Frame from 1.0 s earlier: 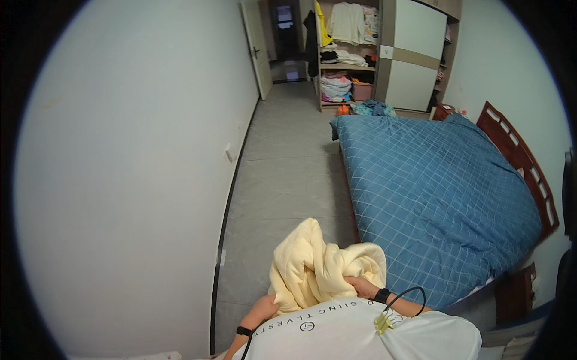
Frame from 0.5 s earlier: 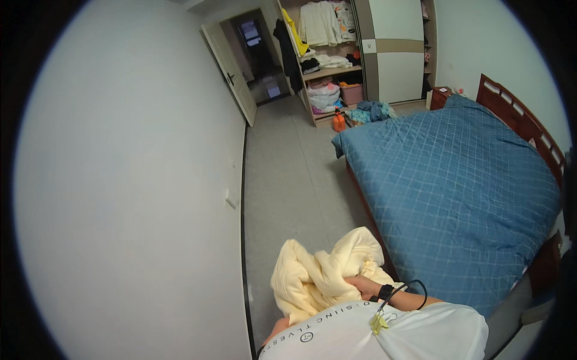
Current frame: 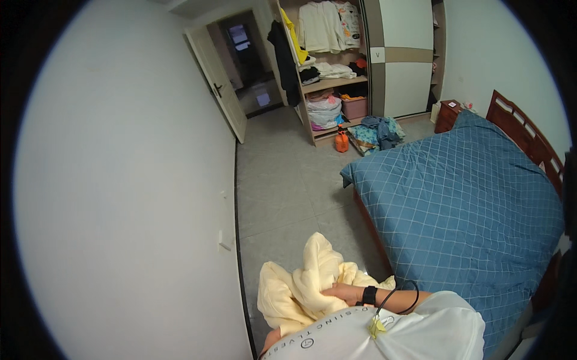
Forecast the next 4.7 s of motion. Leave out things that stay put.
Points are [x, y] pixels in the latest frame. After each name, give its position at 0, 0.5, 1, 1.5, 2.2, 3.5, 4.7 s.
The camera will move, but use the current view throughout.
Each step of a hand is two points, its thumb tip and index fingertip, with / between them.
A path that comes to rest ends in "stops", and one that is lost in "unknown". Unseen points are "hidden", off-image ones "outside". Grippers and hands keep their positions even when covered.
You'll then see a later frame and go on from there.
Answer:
pale yellow quilt: [311, 284] [305, 225] [308, 178] [324, 158] [353, 141] [387, 132] [381, 130]
left hand: [289, 332]/[291, 324] [265, 228]/[272, 224] [276, 167]/[282, 166] [282, 122]/[288, 121] [327, 96]/[329, 97] [365, 75]/[370, 76] [361, 100]/[364, 102]
right hand: [320, 292]/[314, 291] [310, 194]/[306, 194] [307, 133]/[305, 138] [320, 114]/[315, 116] [351, 100]/[347, 100] [378, 81]/[378, 80] [375, 112]/[377, 116]

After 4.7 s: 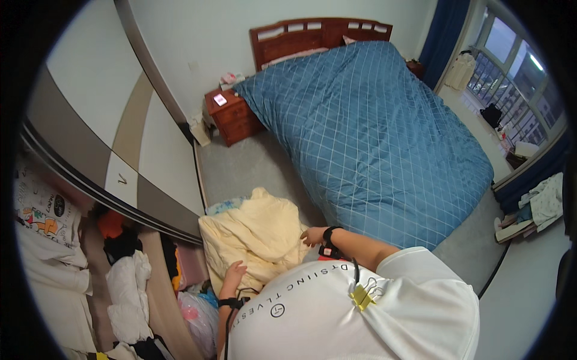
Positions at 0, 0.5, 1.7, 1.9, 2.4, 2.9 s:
left hand: [242, 268]/[241, 260] [280, 261]/[279, 259] [249, 214]/[250, 214] [231, 201]/[233, 201] [229, 199]/[230, 200] [216, 149]/[216, 152]
right hand: [301, 245]/[298, 241] [357, 212]/[354, 212] [315, 158]/[313, 161] [286, 134]/[285, 132] [242, 117]/[246, 110] [220, 109]/[229, 99]

